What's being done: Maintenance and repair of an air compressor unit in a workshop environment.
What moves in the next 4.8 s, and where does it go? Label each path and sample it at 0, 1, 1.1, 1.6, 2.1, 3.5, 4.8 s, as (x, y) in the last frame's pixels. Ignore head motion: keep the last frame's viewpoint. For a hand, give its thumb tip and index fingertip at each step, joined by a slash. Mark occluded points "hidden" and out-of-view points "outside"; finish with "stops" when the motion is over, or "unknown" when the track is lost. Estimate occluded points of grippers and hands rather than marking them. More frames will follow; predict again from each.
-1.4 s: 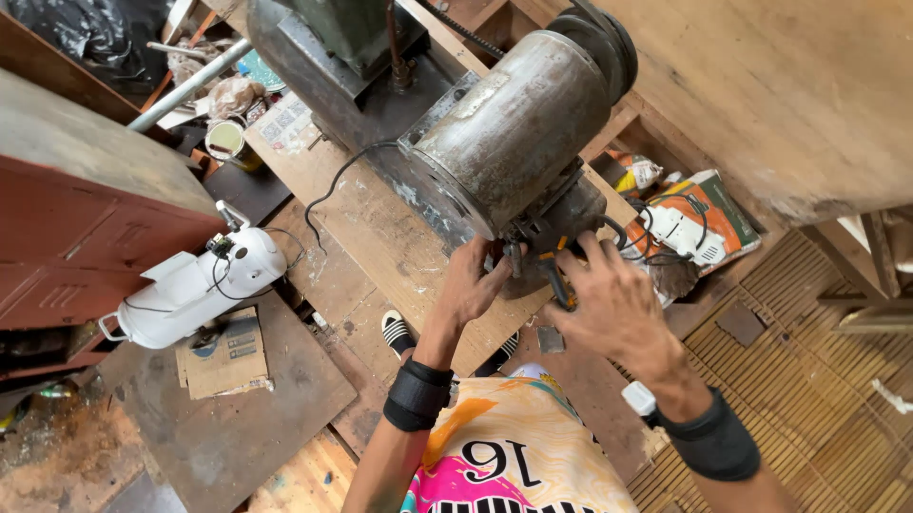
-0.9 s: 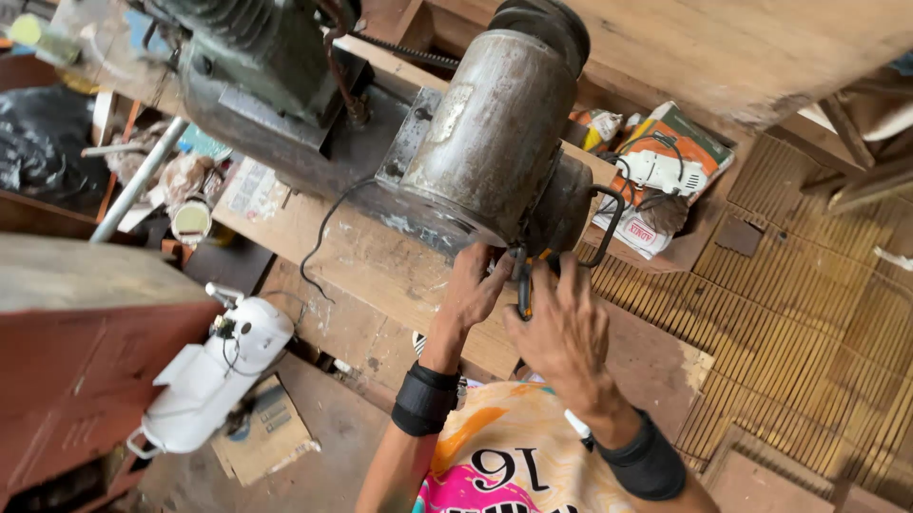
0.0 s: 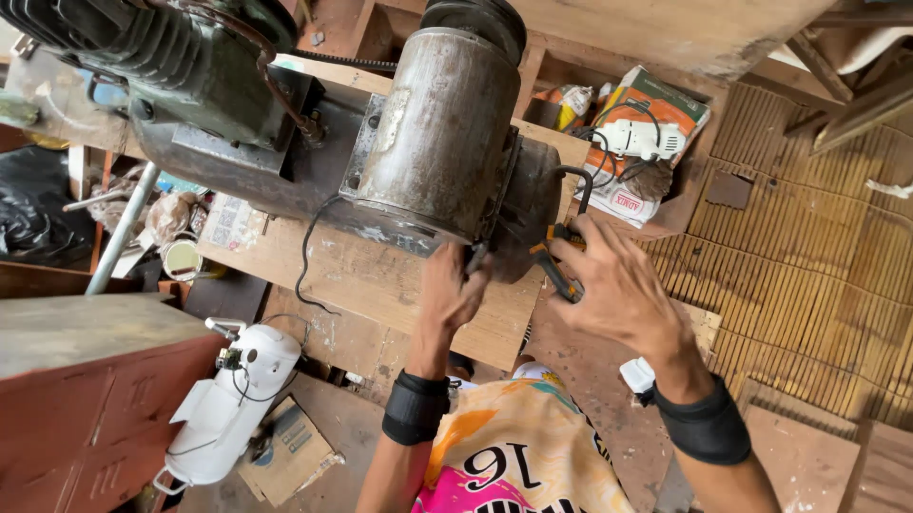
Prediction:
pliers with black and orange handles: (548, 252) (544, 240) (535, 251) (513, 272) (560, 244) (516, 268) (508, 259)
left hand: (492, 258)/(475, 249) (473, 252)/(473, 245) stops
right hand: (552, 295)/(557, 243) (562, 285)/(550, 238) (543, 302)/(541, 247) (500, 316)/(525, 267) (585, 291)/(568, 240) (509, 315)/(528, 263) (496, 302)/(513, 258)

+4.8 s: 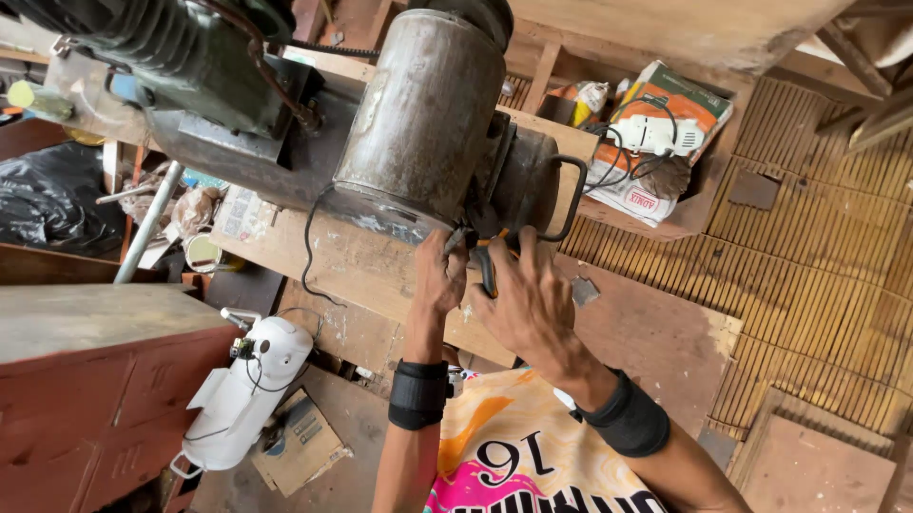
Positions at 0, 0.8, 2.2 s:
pliers with black and orange handles: (491, 247) (480, 256) (502, 211)
small metal wrench: (455, 241) (456, 250) (438, 252)
right hand: (478, 289)/(495, 245) (453, 285)/(490, 253) (531, 255)/(511, 214)

